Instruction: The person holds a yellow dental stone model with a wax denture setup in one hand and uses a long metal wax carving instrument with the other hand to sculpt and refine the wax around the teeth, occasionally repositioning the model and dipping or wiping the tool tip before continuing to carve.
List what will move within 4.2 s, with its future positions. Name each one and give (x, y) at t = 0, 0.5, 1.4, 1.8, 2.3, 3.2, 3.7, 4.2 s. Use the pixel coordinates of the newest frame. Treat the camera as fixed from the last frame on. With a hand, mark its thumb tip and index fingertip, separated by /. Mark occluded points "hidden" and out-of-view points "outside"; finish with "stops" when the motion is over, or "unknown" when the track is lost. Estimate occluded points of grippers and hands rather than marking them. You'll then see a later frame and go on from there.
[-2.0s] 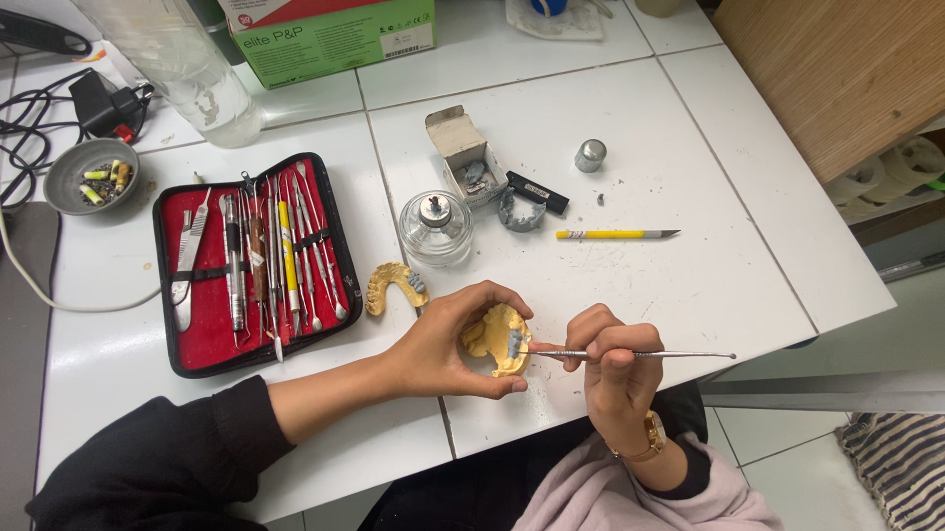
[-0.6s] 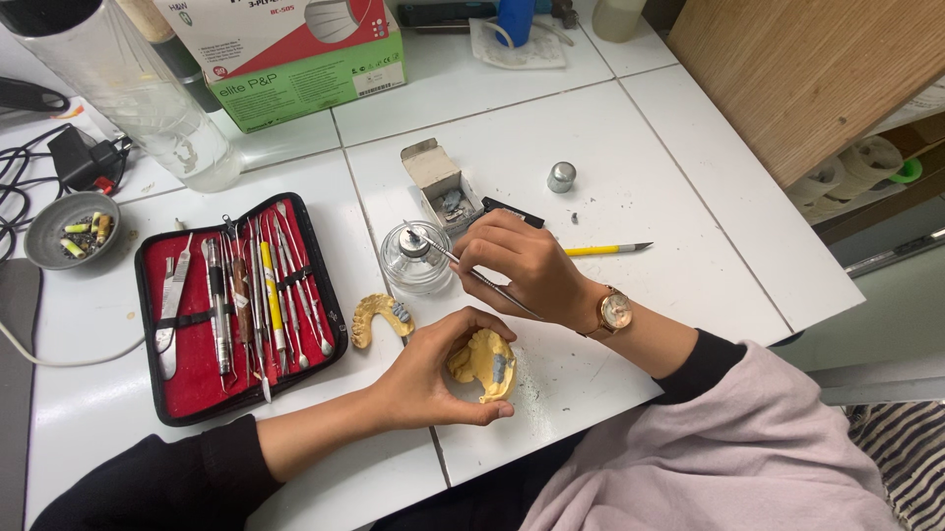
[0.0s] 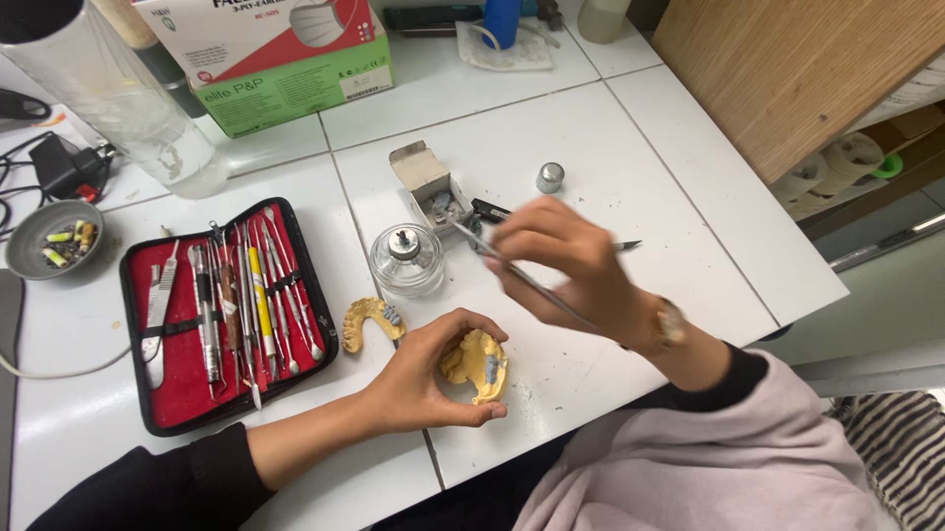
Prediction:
long metal wax carving instrument: (523, 276) (647, 333) (584, 336) (592, 313) (565, 330) (577, 323) (484, 263) (491, 260)
left hand: (498, 416)/(497, 339) (494, 399)/(483, 323) (494, 399)/(486, 324) stops
right hand: (500, 270)/(511, 266) (631, 320)/(644, 320) (570, 332)/(579, 334) (581, 312)/(589, 307) (549, 330)/(557, 323) (554, 320)/(566, 312) (466, 267)/(479, 259) (471, 260)/(484, 251)

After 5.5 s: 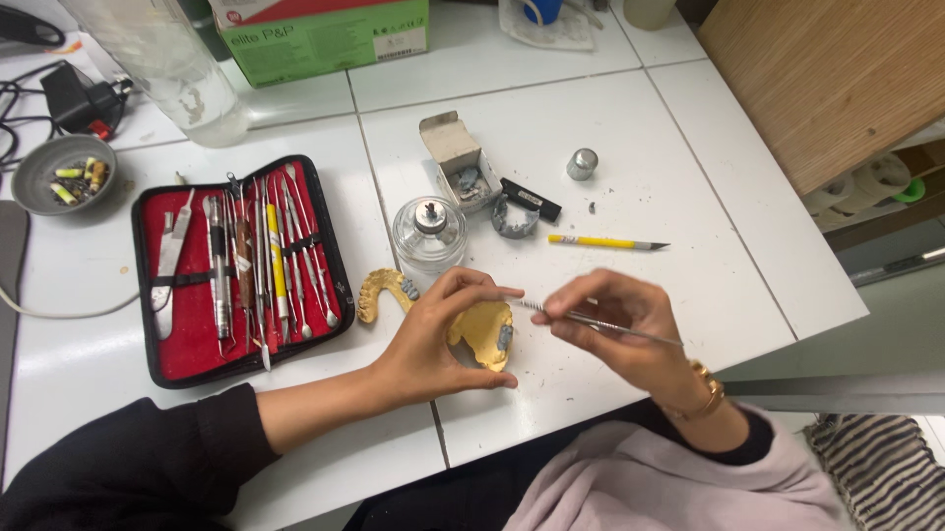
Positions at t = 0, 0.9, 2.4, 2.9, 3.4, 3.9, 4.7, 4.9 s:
long metal wax carving instrument: (596, 323) (603, 360) (598, 369) (598, 368) (595, 366) (600, 361) (606, 351) (608, 351)
right hand: (558, 325)/(556, 307) (569, 347)/(593, 348) (558, 353)/(577, 356) (560, 353)/(577, 356) (560, 350)/(578, 355) (564, 346)/(583, 351) (573, 338)/(594, 344) (575, 339)/(595, 345)

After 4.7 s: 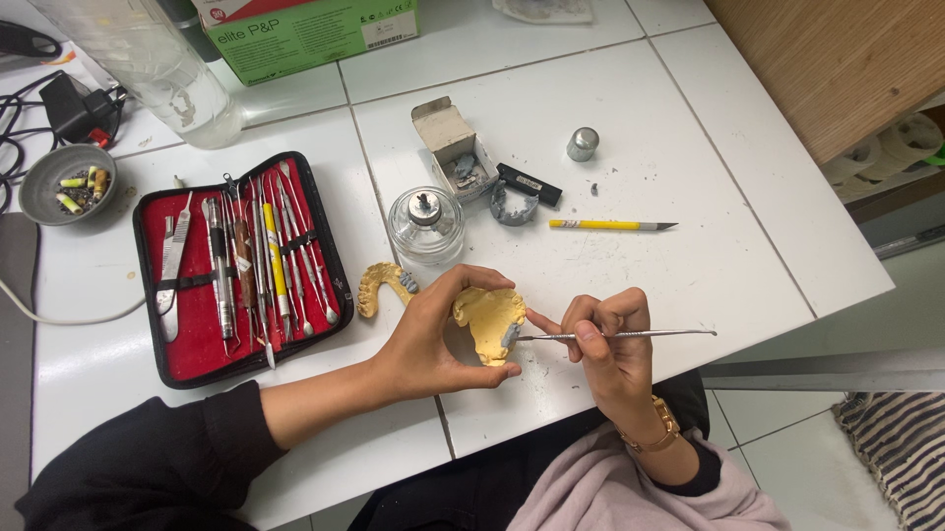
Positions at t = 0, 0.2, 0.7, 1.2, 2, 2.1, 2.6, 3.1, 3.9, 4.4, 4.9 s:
long metal wax carving instrument: (616, 335) (617, 334) (616, 336) (615, 336) (619, 333) (617, 332) (606, 277) (510, 188) (506, 189) (547, 189) (593, 386)
left hand: (512, 375)/(503, 287) (512, 375)/(503, 286) (512, 377)/(500, 286) (511, 378)/(500, 287) (514, 376)/(502, 287) (513, 374)/(502, 286) (517, 363)/(511, 283) (513, 367)/(512, 299) (496, 349)/(502, 268) (508, 351)/(502, 267) (510, 365)/(513, 280)
right hand: (581, 323)/(603, 328) (583, 324)/(604, 329) (583, 325)/(605, 330) (582, 324)/(603, 330) (585, 322)/(607, 326) (583, 322)/(606, 325) (578, 284)/(600, 274) (505, 188)/(514, 182) (494, 200)/(503, 185) (524, 203)/(525, 190) (550, 366)/(571, 361)

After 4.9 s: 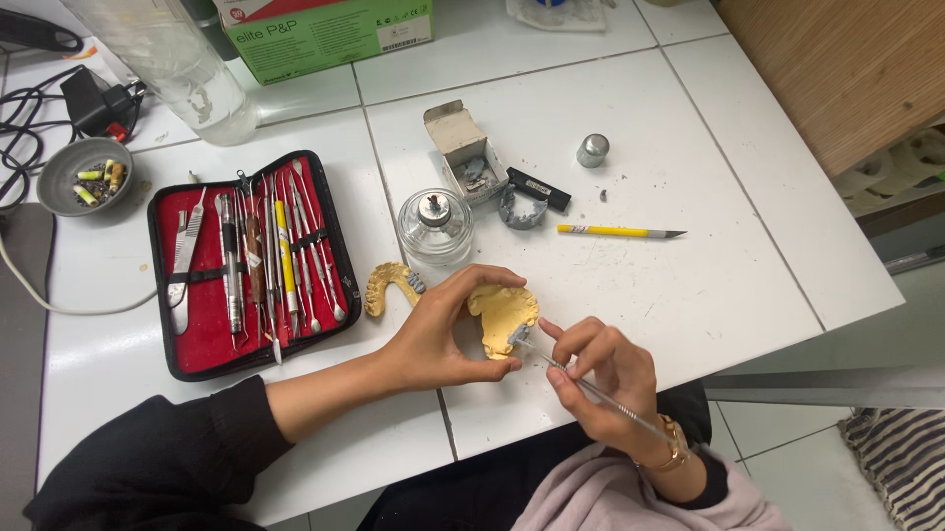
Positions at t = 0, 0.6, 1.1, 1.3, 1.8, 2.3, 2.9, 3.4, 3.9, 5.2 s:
long metal wax carving instrument: (596, 392) (601, 415) (598, 416) (597, 417) (598, 417) (599, 416) (603, 417) stops
right hand: (554, 372)/(575, 367) (549, 372)/(571, 388) stops

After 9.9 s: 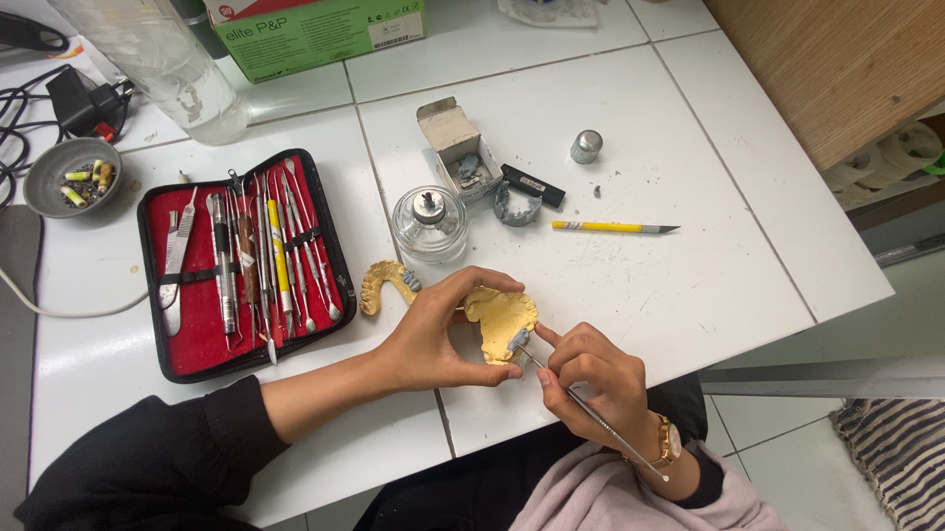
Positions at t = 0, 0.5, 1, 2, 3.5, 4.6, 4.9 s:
long metal wax carving instrument: (592, 412) (593, 411) (594, 410) (588, 414) (621, 283) (518, 214) (515, 208)
left hand: (514, 378)/(516, 289) (514, 378)/(516, 288) (514, 378)/(516, 288) (511, 380)/(513, 289) (516, 377)/(515, 290) (518, 366)/(512, 282) (511, 357)/(507, 273)
right hand: (542, 371)/(564, 386) (541, 372)/(563, 387) (542, 371)/(565, 385) (537, 373)/(561, 388) (575, 278)/(593, 269) (471, 210)/(493, 201) (468, 201)/(487, 193)

